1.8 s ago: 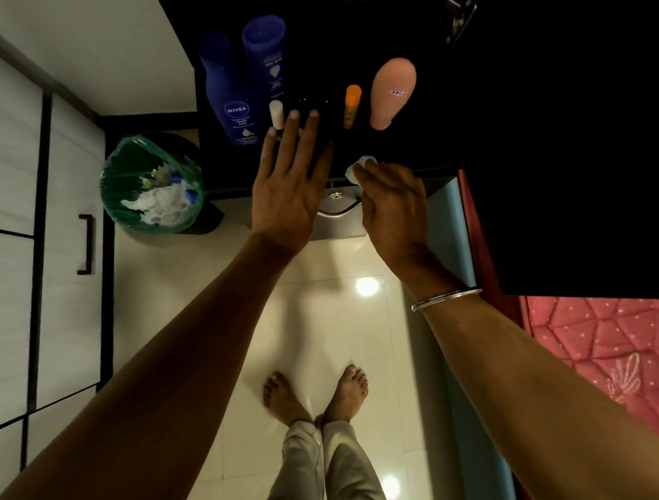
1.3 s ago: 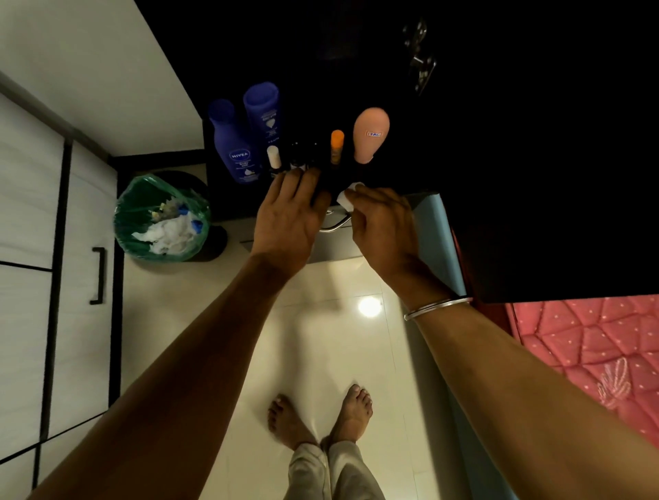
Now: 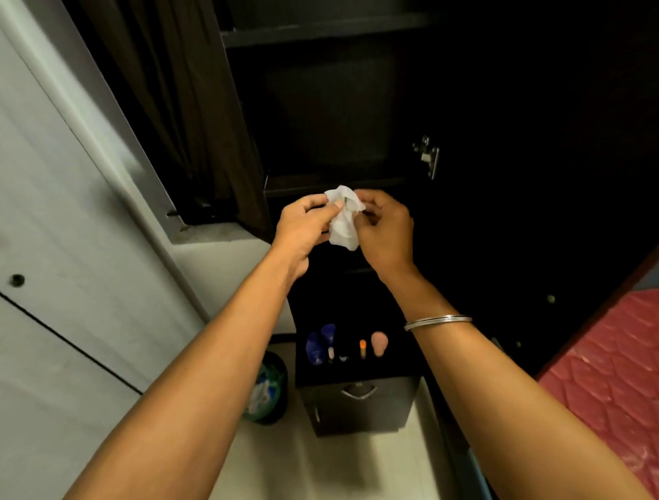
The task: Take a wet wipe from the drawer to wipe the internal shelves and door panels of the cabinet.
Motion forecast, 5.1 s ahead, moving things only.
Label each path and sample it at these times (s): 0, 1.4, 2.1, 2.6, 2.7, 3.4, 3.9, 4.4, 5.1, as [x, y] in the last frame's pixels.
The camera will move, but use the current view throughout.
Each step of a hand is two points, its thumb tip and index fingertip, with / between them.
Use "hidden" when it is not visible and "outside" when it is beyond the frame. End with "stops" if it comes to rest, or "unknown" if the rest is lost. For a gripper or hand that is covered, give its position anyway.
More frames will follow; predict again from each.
white wet wipe: [345, 216] outside outside outside outside outside outside outside outside
left hand: [337, 201]/[333, 197] outside outside outside outside outside outside outside outside
right hand: [357, 210]/[351, 189] outside outside outside outside outside outside outside outside

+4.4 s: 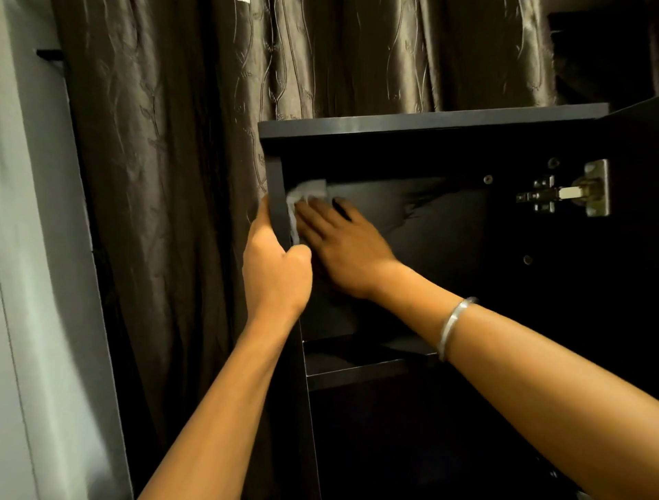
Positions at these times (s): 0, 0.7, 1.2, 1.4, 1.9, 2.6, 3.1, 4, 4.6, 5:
white wet wipe: [305, 202] [329, 195] [304, 237] [288, 179] [293, 192] [300, 208] [294, 233] [354, 201] [344, 191] [488, 178]
left hand: [302, 253]/[275, 193] [290, 206]/[283, 190] [283, 206]/[287, 216] [277, 208]/[278, 204] [273, 210]/[270, 197] [272, 214]/[274, 201] [272, 214]/[275, 202] [308, 247]/[279, 206] stops
right hand: [314, 249]/[304, 208] [330, 231]/[324, 202] [292, 225]/[271, 222] [295, 162]/[276, 172] [293, 166]/[271, 185] [302, 204]/[279, 214] [311, 198]/[269, 211] [355, 232]/[370, 204] [341, 231]/[355, 202] [442, 197]/[469, 189]

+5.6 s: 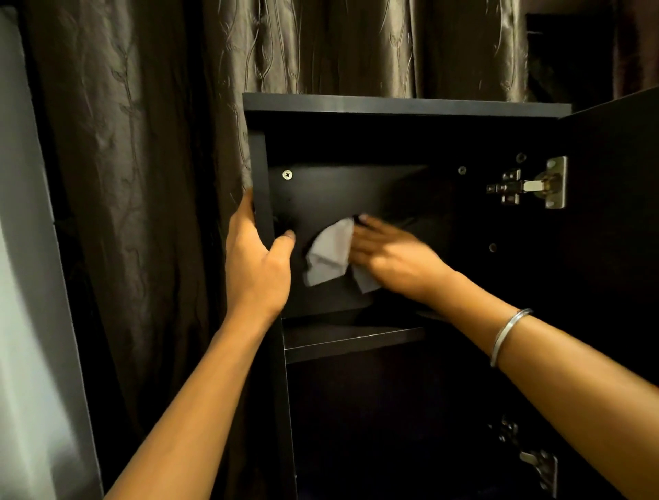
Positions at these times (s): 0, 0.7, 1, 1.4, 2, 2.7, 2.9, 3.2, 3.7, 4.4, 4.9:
white wet wipe: [335, 253] [324, 232] [296, 217] [410, 268] [363, 288] [431, 217] [336, 259] [283, 188] [312, 194] [293, 298] [315, 302]
left hand: [291, 227]/[260, 183] [291, 230]/[259, 184] [291, 231]/[260, 184] [291, 232]/[259, 185] [290, 233]/[258, 186] [288, 234]/[256, 185] [290, 232]/[259, 186] [291, 226]/[261, 184] [290, 225]/[260, 185] [286, 218]/[261, 186] [286, 226]/[242, 191]
right hand: [362, 253]/[350, 240] [333, 233]/[324, 224] [306, 276]/[293, 261] [411, 285]/[410, 278] [373, 300]/[383, 293] [442, 239]/[438, 225] [353, 280]/[346, 257] [296, 231]/[281, 191] [329, 211]/[321, 203] [293, 265]/[290, 260] [338, 298]/[322, 297]

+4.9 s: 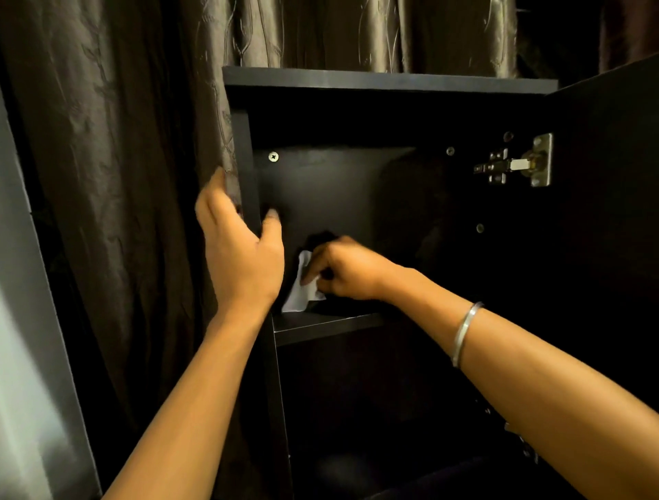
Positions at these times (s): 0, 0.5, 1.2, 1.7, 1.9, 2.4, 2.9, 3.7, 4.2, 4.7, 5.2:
white wet wipe: [303, 286] [394, 198] [456, 151] [440, 161] [447, 215] [453, 197] [451, 186] [330, 156] [342, 156] [339, 167] [335, 182]
left hand: [270, 208]/[224, 172] [365, 273]/[355, 272] [348, 260]/[327, 215] [350, 260]/[326, 217] [348, 258]/[324, 216] [328, 235]/[303, 173] [261, 216]/[225, 139] [260, 226]/[219, 141] [261, 221]/[229, 145] [256, 224]/[225, 147] [262, 226]/[221, 145]
right hand: [326, 281]/[310, 280] [368, 221]/[384, 205] [410, 175]/[451, 163] [405, 193]/[443, 177] [399, 230]/[443, 217] [402, 207]/[441, 204] [390, 210]/[429, 195] [330, 189]/[354, 161] [334, 192]/[351, 165] [435, 263]/[439, 254] [327, 166]/[326, 185]

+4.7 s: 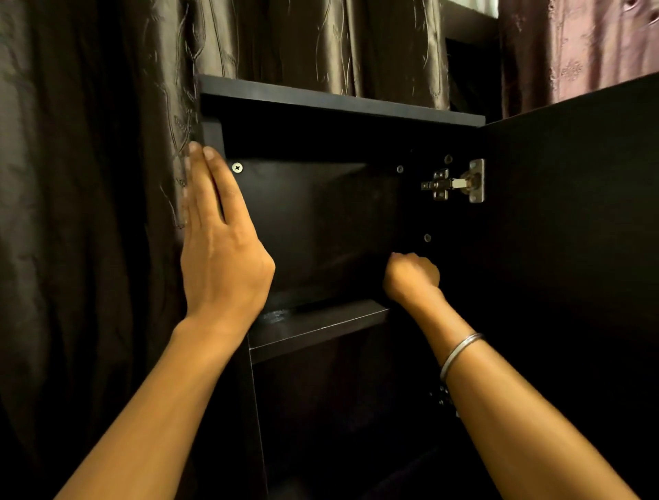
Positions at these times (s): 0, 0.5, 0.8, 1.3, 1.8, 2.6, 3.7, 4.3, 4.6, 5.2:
white wet wipe: [307, 180] [308, 195] [326, 173] [259, 317] [265, 317] [274, 318] [397, 302] [392, 286] [391, 288] [363, 309]
left hand: [227, 236]/[198, 156] [235, 239]/[194, 154] [241, 240]/[197, 162] [242, 210]/[197, 166] [230, 235]/[189, 178] [238, 250]/[197, 187] [242, 271]/[205, 201] [240, 271]/[201, 202] [236, 269]/[196, 208] [236, 268]/[196, 208]
right hand: [393, 271]/[394, 262] [301, 180]/[299, 198] [319, 170]/[316, 180] [260, 312]/[252, 323] [375, 284]/[375, 284] [278, 326]/[276, 324] [413, 312]/[400, 305] [392, 285]/[398, 290] [387, 287]/[390, 283] [376, 321]/[377, 300]

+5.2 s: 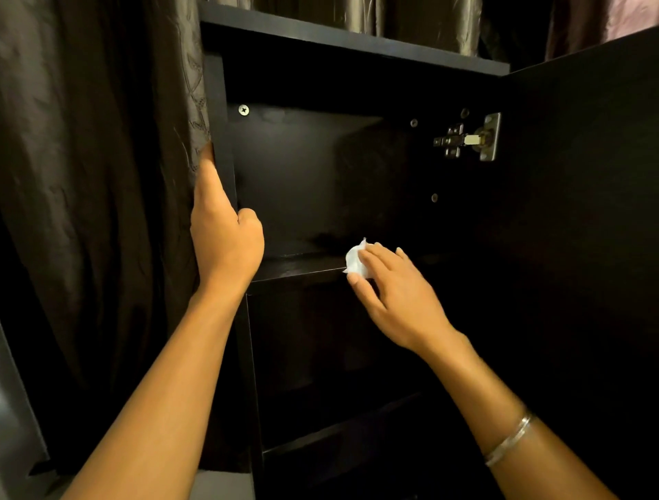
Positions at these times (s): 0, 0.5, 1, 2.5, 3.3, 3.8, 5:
white wet wipe: [357, 260] [442, 253] [359, 258] [220, 193] [368, 247] [360, 251] outside
left hand: [237, 208]/[198, 146] [236, 210]/[197, 147] [243, 202]/[201, 148] [151, 159]/[215, 175] [215, 170]/[212, 156] [242, 196]/[197, 153] [240, 159]/[201, 69]
right hand: [367, 271]/[373, 253] [429, 269]/[450, 249] [347, 281]/[350, 253] [196, 238]/[221, 182] [376, 266]/[367, 259] [368, 253]/[366, 263] [281, 22]/outside

